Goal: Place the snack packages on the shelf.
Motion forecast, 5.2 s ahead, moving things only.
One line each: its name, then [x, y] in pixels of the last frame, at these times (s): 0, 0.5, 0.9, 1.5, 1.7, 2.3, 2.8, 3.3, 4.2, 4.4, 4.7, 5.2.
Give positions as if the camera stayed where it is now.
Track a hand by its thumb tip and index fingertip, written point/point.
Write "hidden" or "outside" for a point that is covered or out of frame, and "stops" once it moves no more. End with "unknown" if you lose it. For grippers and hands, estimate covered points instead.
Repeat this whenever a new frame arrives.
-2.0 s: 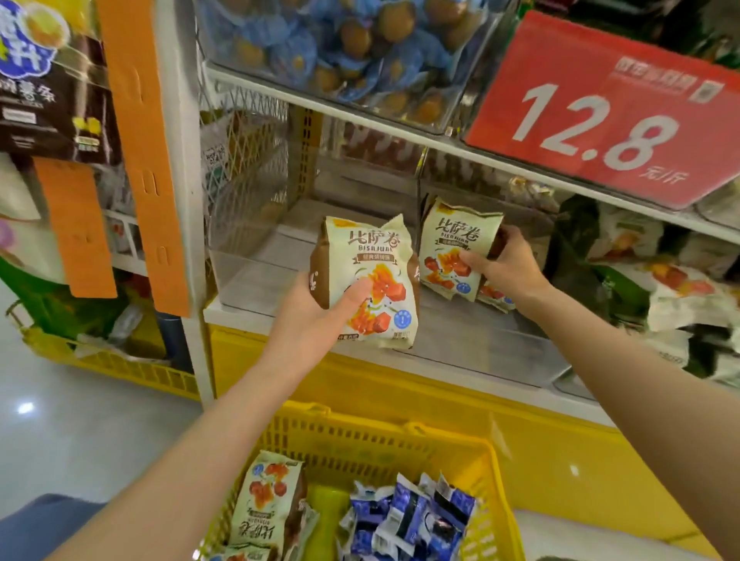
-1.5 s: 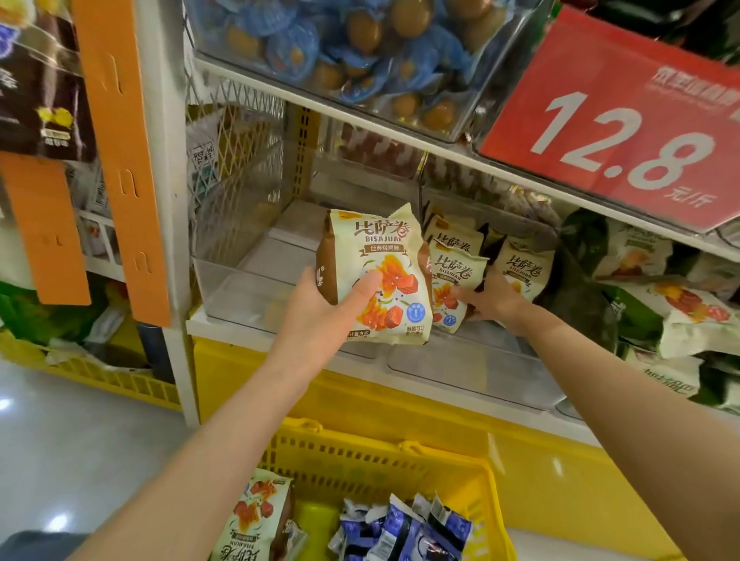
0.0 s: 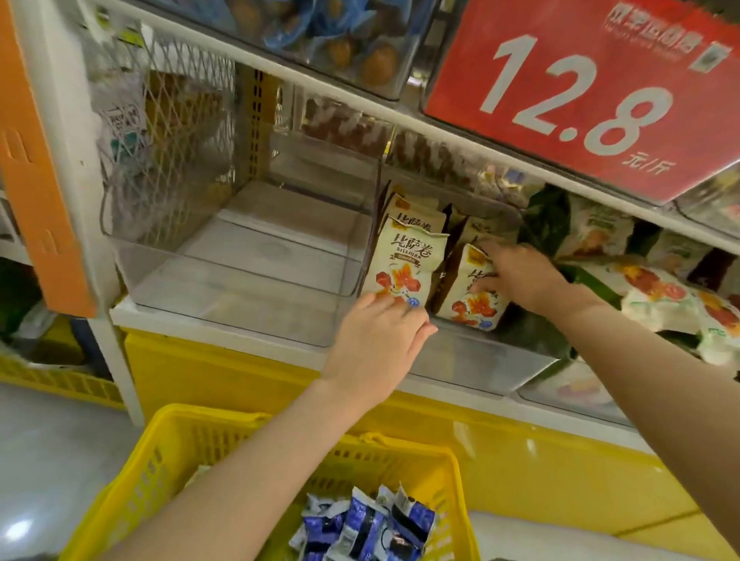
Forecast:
cream and brown pizza roll bag: outside outside outside outside outside outside outside hidden [13, 466] [24, 461] [19, 499] outside
cream and brown pizza roll bag: [187, 527] [187, 527] [187, 527] [187, 527] [187, 527] [187, 527] hidden hidden [196, 537] [188, 549] [201, 554] [335, 480]
left hand: [436, 326]/[423, 322] [435, 321]/[418, 321] [396, 375]/[391, 340] [75, 541]/outside [75, 544]/outside [73, 541]/[80, 544] [181, 551]/[183, 494] outside/[156, 471] [115, 485]/[93, 472] [122, 479]/[97, 468] [142, 488]/[113, 474] [202, 459]/[171, 434]
right hand: [469, 286]/[472, 251] [472, 264]/[490, 226] [446, 414]/[452, 364] outside/[229, 558] outside outside [229, 555]/[240, 513] outside/[196, 507] [195, 537]/[209, 537] [179, 550]/[199, 545] [200, 554]/[238, 513] [327, 473]/[362, 421]

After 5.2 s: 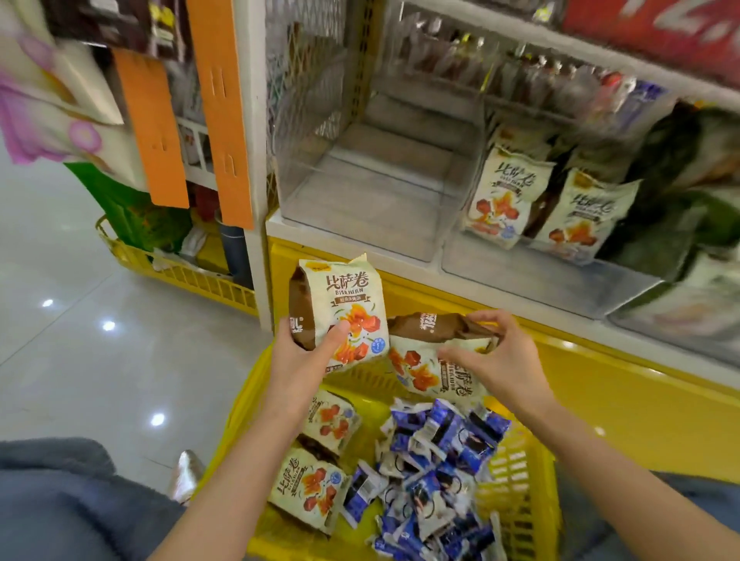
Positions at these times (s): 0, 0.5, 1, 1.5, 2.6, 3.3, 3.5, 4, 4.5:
cream and brown pizza roll bag: [340, 312] [437, 224] [441, 173] [447, 174] [647, 210] [581, 240] [580, 236] [589, 262] [589, 262]
cream and brown pizza roll bag: [439, 356] [598, 172] [523, 213] [520, 213] [511, 204] stops
left hand: [348, 321]/[322, 305] [445, 241]/[413, 211] [451, 177]/[418, 161] [458, 176]/[421, 160] [594, 236]/[591, 173] [536, 236]/[529, 238] [536, 237]/[527, 238] [517, 251]/[523, 227] [291, 348]/[288, 337]
right hand: [435, 348]/[463, 315] [606, 155]/[655, 116] [494, 200]/[526, 154] [518, 211]/[525, 173] [660, 228]/[701, 166] [583, 236]/[584, 187] [583, 233]/[589, 182] [539, 292]/[551, 244] [381, 379]/[381, 365]

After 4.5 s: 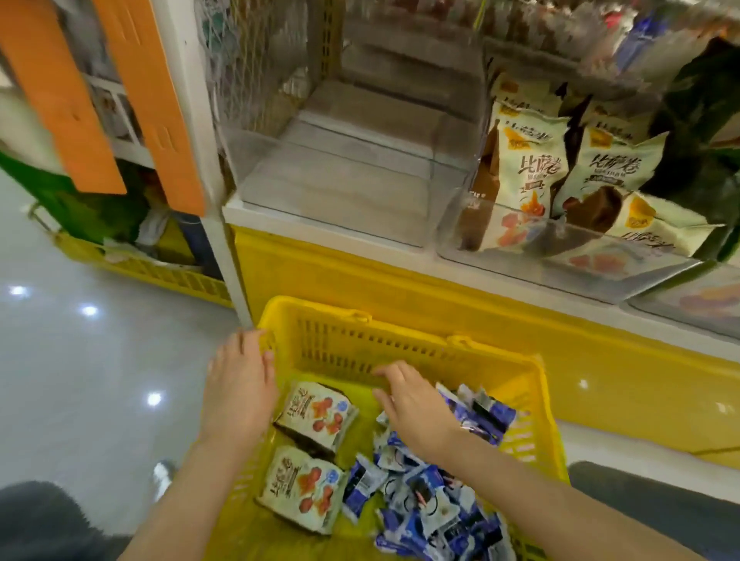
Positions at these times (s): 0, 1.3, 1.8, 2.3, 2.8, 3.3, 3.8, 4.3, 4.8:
cream and brown pizza roll bag: [314, 416] [324, 405] [298, 369] [261, 351] [287, 365] [286, 374] [376, 365] [494, 261] [512, 200]
cream and brown pizza roll bag: [302, 489] [302, 489] [302, 489] [302, 489] [302, 485] [370, 420] [492, 394] [589, 327] [706, 196]
left hand: [267, 355]/[263, 341] [241, 362]/[244, 381] [276, 359]/[281, 351] [263, 354]/[237, 346] [293, 374]/[265, 352] [299, 378]/[260, 365] [396, 353]/[376, 344] [546, 289]/[487, 252] [510, 187]/[478, 175]
right hand: [373, 382]/[372, 364] [332, 413]/[349, 400] [320, 393]/[331, 377] [313, 458]/[326, 430] [291, 486]/[322, 474] [366, 423]/[383, 422] [514, 383]/[478, 381] [610, 347]/[571, 299] [716, 214]/[692, 179]

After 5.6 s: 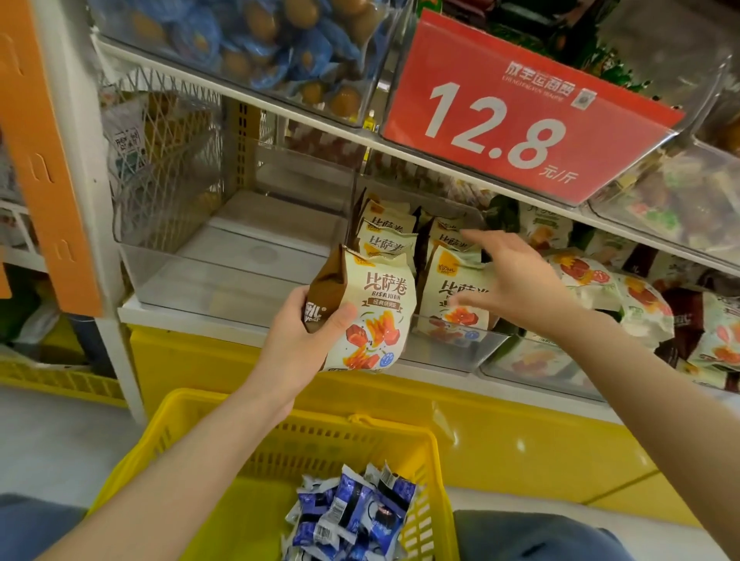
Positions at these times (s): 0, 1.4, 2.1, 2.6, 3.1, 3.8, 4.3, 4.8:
cream and brown pizza roll bag: [362, 310] [331, 284] [418, 265] [388, 287] [382, 299] [374, 306] stops
cream and brown pizza roll bag: [459, 298] [446, 324] stops
small blue and white snack packet: hidden hidden hidden hidden hidden hidden [342, 500] [298, 470]
left hand: [356, 301]/[338, 288] [317, 274]/[304, 260] [324, 275]/[320, 252] [309, 277]/[305, 285] [308, 279]/[311, 280] [269, 334]/[275, 320] [130, 475]/[127, 469] [161, 477]/[160, 467]
right hand: [444, 297]/[461, 226] [365, 261]/[365, 227] [418, 267]/[438, 211] [361, 283]/[368, 222] [361, 252]/[370, 236] [358, 372]/[355, 361] [335, 507]/[349, 456] [288, 473]/[308, 463]

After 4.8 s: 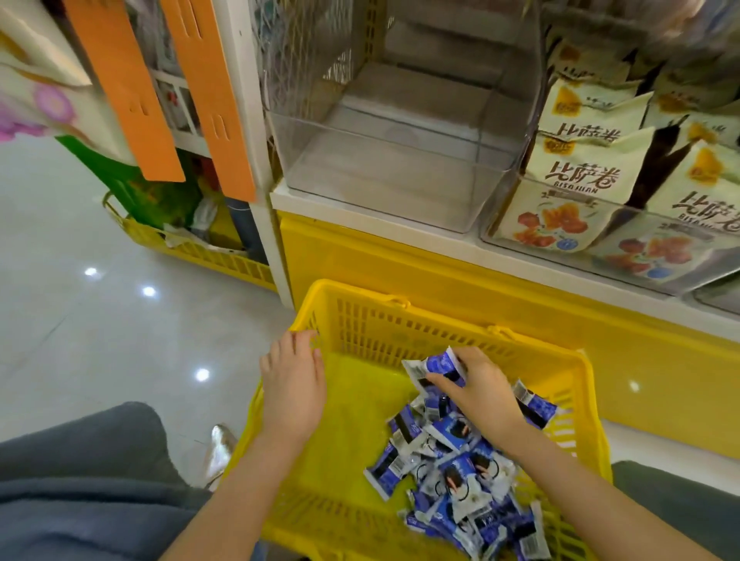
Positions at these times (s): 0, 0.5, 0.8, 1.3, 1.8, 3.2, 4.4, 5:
small blue and white snack packet: [437, 370] [381, 402] [389, 403] [409, 410] [418, 394] [245, 119] [275, 129] [338, 150]
small blue and white snack packet: hidden hidden [500, 424] [502, 430] [465, 388] [395, 65] [367, 73] [367, 73]
left hand: [316, 353]/[314, 345] [392, 400]/[391, 391] [401, 401]/[395, 380] [424, 398]/[416, 386] [432, 365]/[442, 377] [256, 109]/[240, 96] [287, 145]/[264, 101] [307, 118]/[299, 81]
right hand: [427, 370]/[446, 366] [410, 436]/[402, 405] [496, 404]/[510, 367] [504, 403]/[518, 380] [470, 394]/[476, 379] [392, 63]/[403, 46] [295, 35]/[295, 56] [331, 158]/[340, 130]

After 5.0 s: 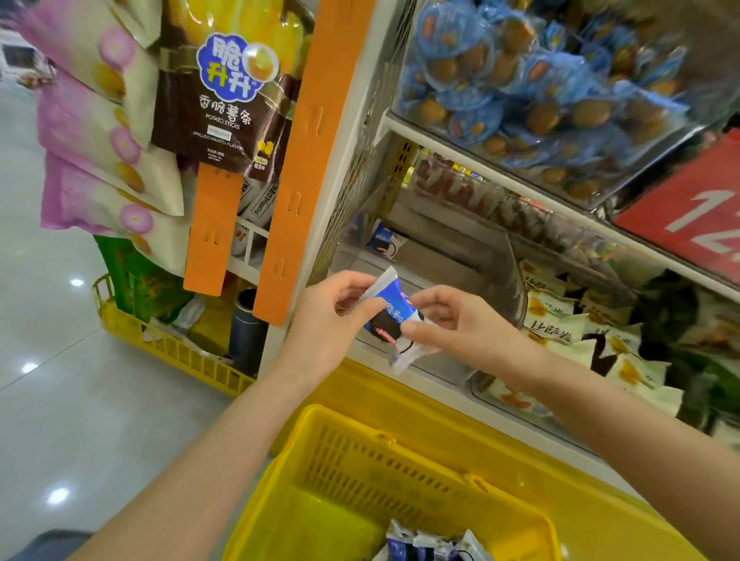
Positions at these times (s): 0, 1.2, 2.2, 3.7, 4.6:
small blue and white snack packet: [395, 319] [412, 253] [420, 256] stops
left hand: [383, 296]/[385, 275] [376, 282]/[376, 294] [348, 423]/[358, 403] outside outside
right hand: [395, 327]/[401, 307] [415, 248]/[420, 243] [464, 450]/[462, 437] outside outside

